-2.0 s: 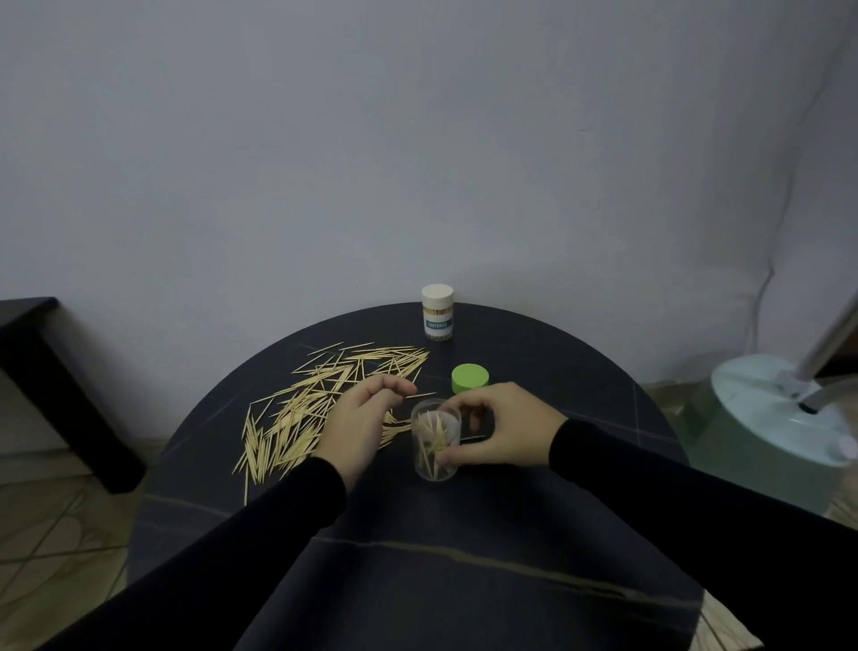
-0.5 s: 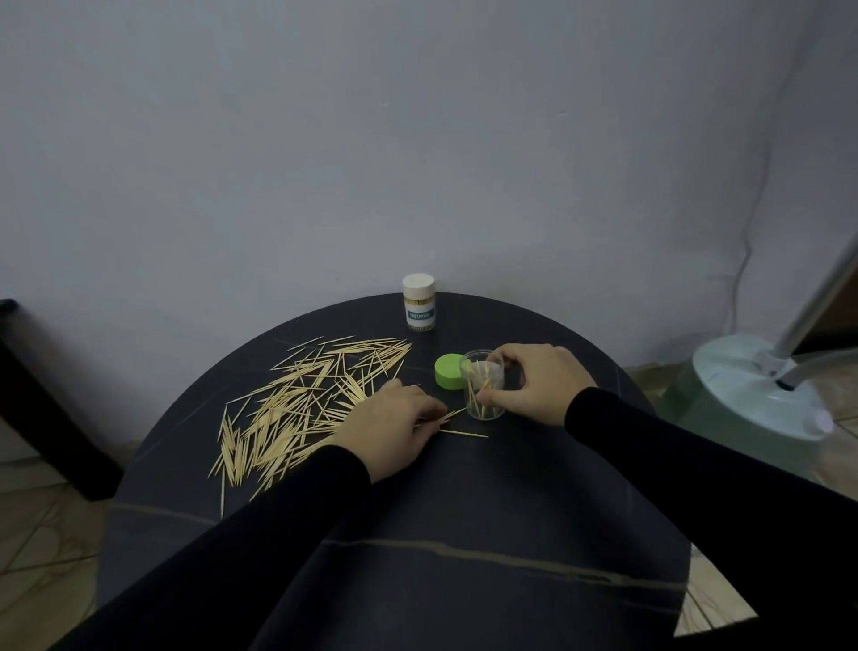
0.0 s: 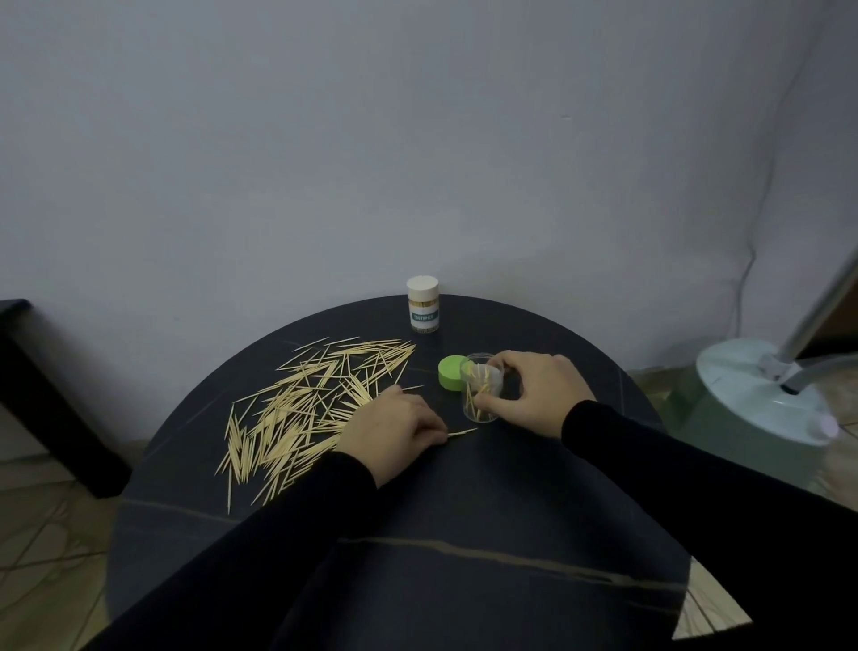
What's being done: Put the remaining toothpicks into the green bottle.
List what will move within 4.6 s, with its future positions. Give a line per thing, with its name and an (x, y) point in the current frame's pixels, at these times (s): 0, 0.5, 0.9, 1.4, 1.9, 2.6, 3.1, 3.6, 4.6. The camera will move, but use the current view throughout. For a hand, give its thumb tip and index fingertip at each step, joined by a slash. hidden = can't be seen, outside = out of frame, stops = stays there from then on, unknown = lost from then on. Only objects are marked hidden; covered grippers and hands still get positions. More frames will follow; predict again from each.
clear plastic toothpick bottle: (481, 388) (458, 394) (449, 392) (426, 404) (417, 412) (417, 412) (416, 411) (423, 398) (410, 407)
small bunch of toothpicks: (452, 434) (434, 432) (403, 399) (381, 336) (421, 354) (412, 368) hidden hidden hidden
left hand: (450, 428)/(452, 424) (419, 420)/(409, 410) (395, 394)/(400, 391) (368, 335)/(375, 332) (411, 357)/(419, 353) (415, 374)/(415, 369) (403, 379)/(415, 337) (427, 420)/(409, 424) (365, 415)/(363, 406)
right hand: (472, 393)/(486, 372) (448, 399)/(463, 365) (438, 400)/(452, 364) (418, 414)/(426, 377) (408, 421)/(414, 383) (407, 421)/(415, 382) (407, 423)/(413, 386) (414, 409)/(425, 375) (398, 418)/(411, 386)

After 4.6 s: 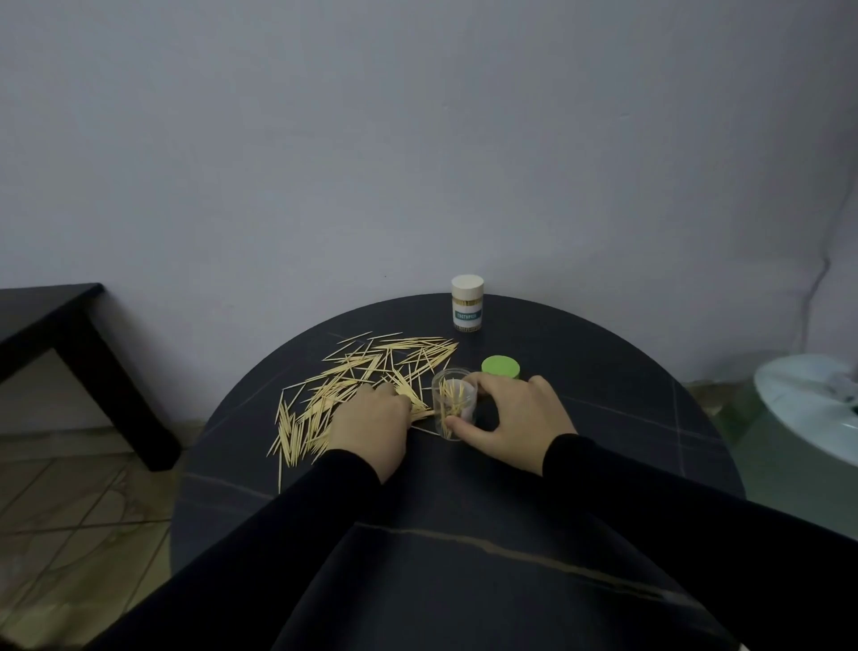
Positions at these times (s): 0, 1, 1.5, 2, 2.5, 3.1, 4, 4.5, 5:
clear plastic toothpick bottle: (454, 404) (451, 420) stops
pile of loose toothpicks: (334, 393) (334, 393) (334, 393) (334, 393) (334, 393) (357, 392) (384, 408) (335, 383) (326, 391)
small bunch of toothpicks: (416, 413) (411, 323) (444, 372) hidden hidden hidden hidden hidden hidden
left hand: (410, 409)/(407, 400) (413, 330)/(420, 329) (449, 380)/(448, 380) (440, 397)/(445, 391) (386, 356)/(379, 353) (378, 331)/(356, 326) (424, 373)/(412, 360) (443, 389)/(429, 350) (423, 377)/(420, 356)
right hand: (444, 413)/(456, 383) (441, 433)/(447, 400) (442, 432)/(448, 399) (443, 435)/(448, 397) (452, 352)/(446, 342) (395, 327)/(385, 318) (431, 390)/(428, 358) (450, 380)/(443, 361) (440, 370)/(430, 365)

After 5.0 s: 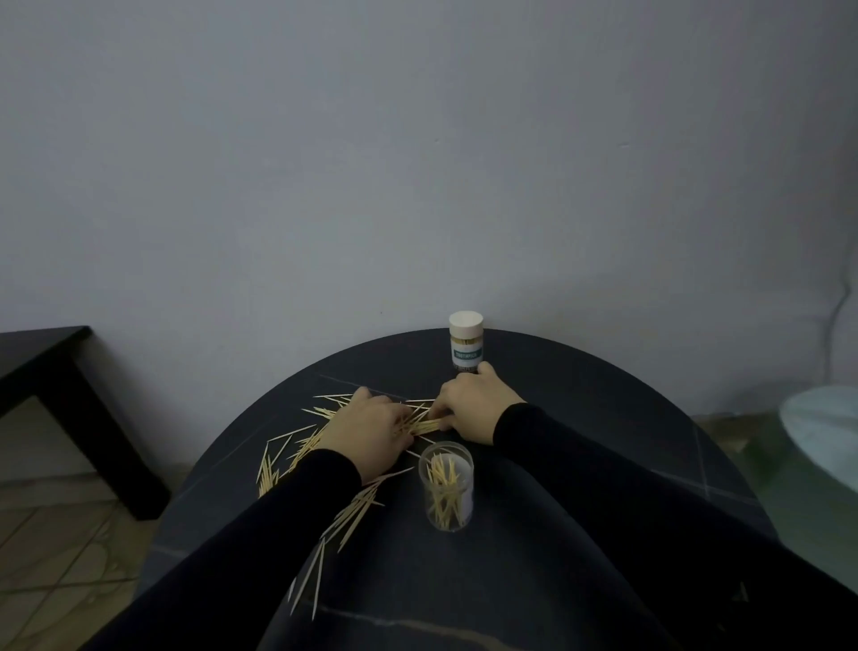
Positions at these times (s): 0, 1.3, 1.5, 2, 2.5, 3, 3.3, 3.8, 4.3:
pile of loose toothpicks: (308, 450) (297, 461) (297, 461) (297, 461) (297, 461) (297, 461) (297, 461) (297, 461) (350, 473)
small bunch of toothpicks: (429, 425) (452, 403) (461, 407) (457, 425) (447, 438) hidden hidden hidden hidden
small bunch of toothpicks: hidden (407, 414) (408, 407) (411, 396) (431, 425) hidden hidden hidden hidden
left hand: (418, 426)/(416, 401) (408, 407)/(405, 404) (404, 401)/(402, 400) (414, 402)/(421, 405) (440, 436)/(440, 433) (436, 447)/(438, 444) (415, 417)/(419, 421) (390, 420)/(391, 414) (365, 393)/(341, 374)
right hand: (437, 417)/(427, 411) (459, 404)/(460, 394) (455, 414)/(453, 408) (443, 438)/(440, 431) (440, 433)/(438, 434) (441, 445)/(441, 446) (450, 424)/(445, 433) (439, 405)/(434, 390) (415, 414)/(426, 389)

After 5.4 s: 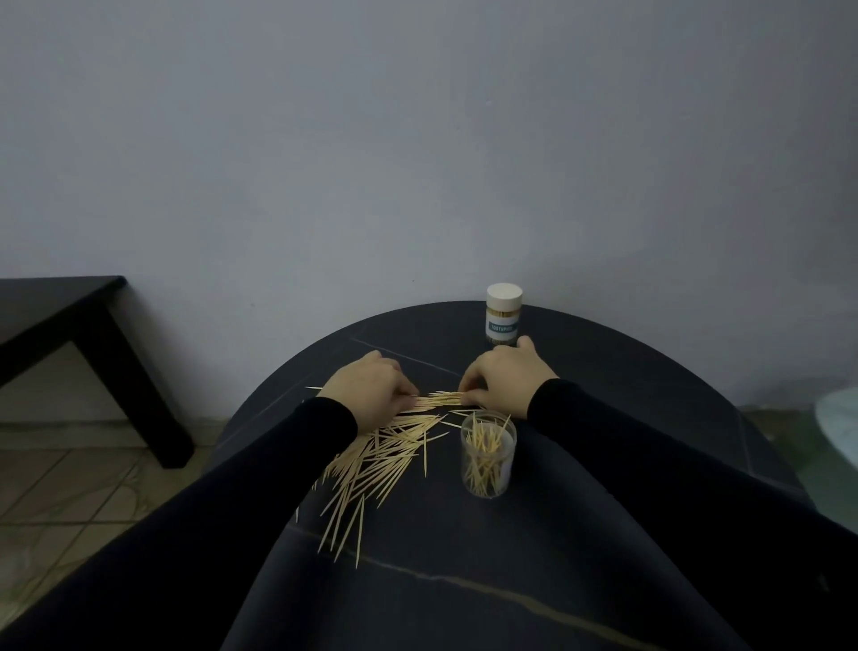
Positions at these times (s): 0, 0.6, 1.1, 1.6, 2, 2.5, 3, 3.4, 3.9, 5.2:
pile of loose toothpicks: (379, 447) (337, 420) stops
small bunch of toothpicks: (448, 397) (453, 389) (459, 372) (509, 365) (499, 388) hidden hidden hidden hidden hidden
small bunch of toothpicks: hidden hidden hidden (450, 375) (474, 378) (483, 400) hidden hidden hidden hidden
left hand: (420, 393)/(424, 384) (420, 386)/(421, 382) (433, 390)/(434, 387) (442, 376)/(445, 375) (474, 375)/(482, 381) (484, 399)/(491, 401) (503, 458)/(526, 428) (497, 442)/(508, 428) (497, 435)/(502, 441) (466, 410)/(468, 400)
right hand: (457, 388)/(458, 385) (458, 379)/(459, 377) (464, 372)/(461, 371) (497, 376)/(492, 373) (485, 399)/(481, 392) (494, 439)/(489, 395) (488, 465)/(490, 438) (487, 464)/(483, 425) (484, 464)/(482, 425) (479, 413)/(477, 393)

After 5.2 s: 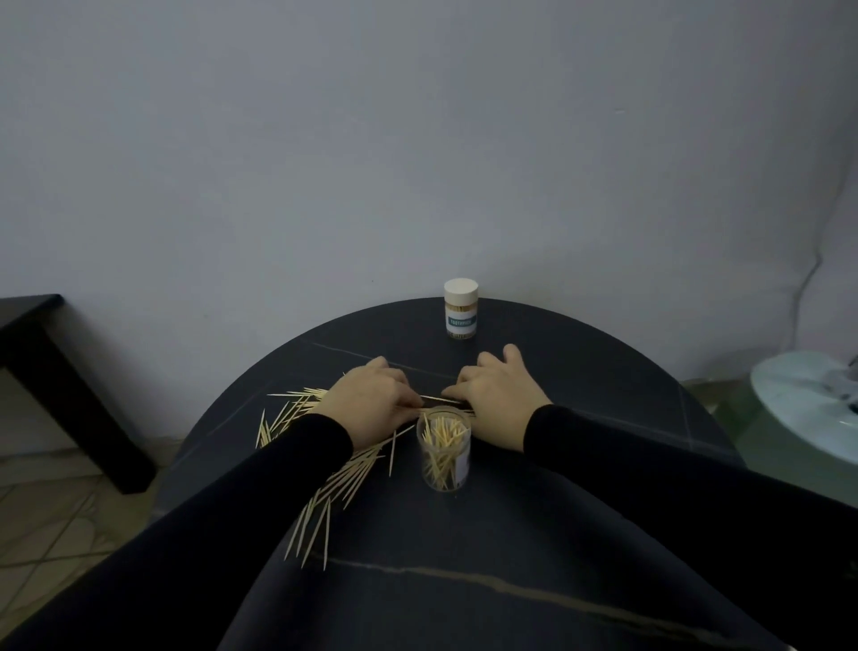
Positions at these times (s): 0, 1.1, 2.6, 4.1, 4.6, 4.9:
small bunch of toothpicks: hidden (421, 401) (416, 354) hidden hidden hidden
left hand: (428, 404)/(431, 394) (419, 386)/(421, 382) (418, 359)/(428, 353) (449, 410)/(465, 370) (437, 435)/(439, 416) (459, 446)/(469, 394)
right hand: (440, 406)/(439, 386) (456, 391)/(450, 394) (447, 396)/(442, 394) (441, 450)/(439, 417) (442, 449)/(434, 404) (442, 452)/(436, 411)

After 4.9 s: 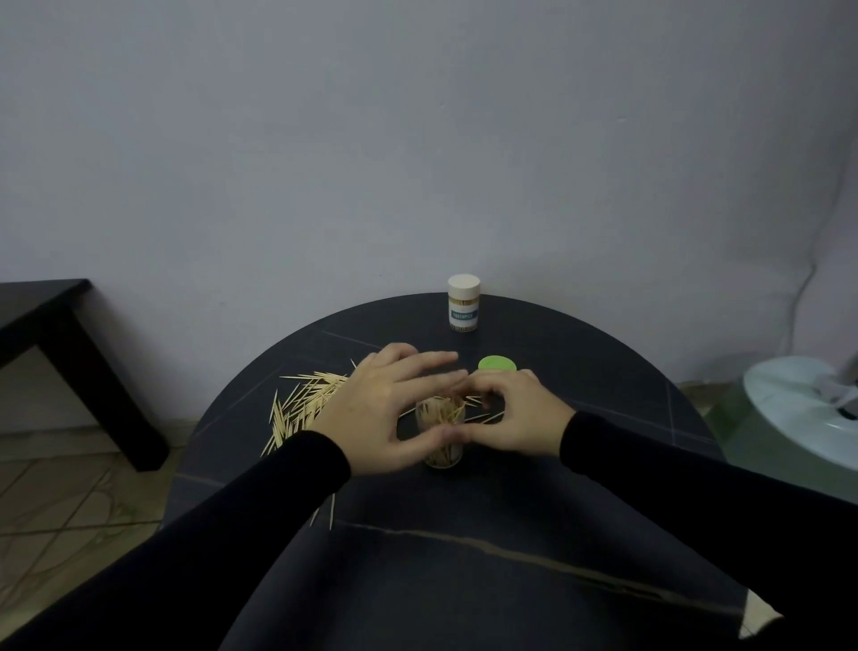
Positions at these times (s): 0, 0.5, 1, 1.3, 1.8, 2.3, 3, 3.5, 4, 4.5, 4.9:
small bunch of toothpicks: hidden hidden hidden (415, 396) hidden hidden (403, 338) (431, 357) (431, 396) hidden hidden
small bunch of toothpicks: hidden hidden hidden hidden hidden hidden (467, 355) (457, 360) (443, 406) hidden hidden
left hand: (455, 422)/(466, 377) (408, 373)/(409, 352) (420, 400)/(417, 369) (416, 394)/(417, 370) (422, 394)/(425, 392) (417, 396)/(423, 383) (399, 344)/(404, 345) (432, 359)/(438, 360) (431, 402)/(438, 399) (408, 394)/(446, 378) (399, 410)/(440, 365)
right hand: (439, 428)/(436, 394) (478, 399)/(462, 375) (448, 398)/(436, 372) (442, 393)/(437, 389) (460, 397)/(462, 397) (480, 400)/(476, 388) (457, 355)/(453, 358) (448, 365)/(444, 359) (445, 398)/(441, 388) (438, 443)/(428, 390) (437, 439)/(430, 392)

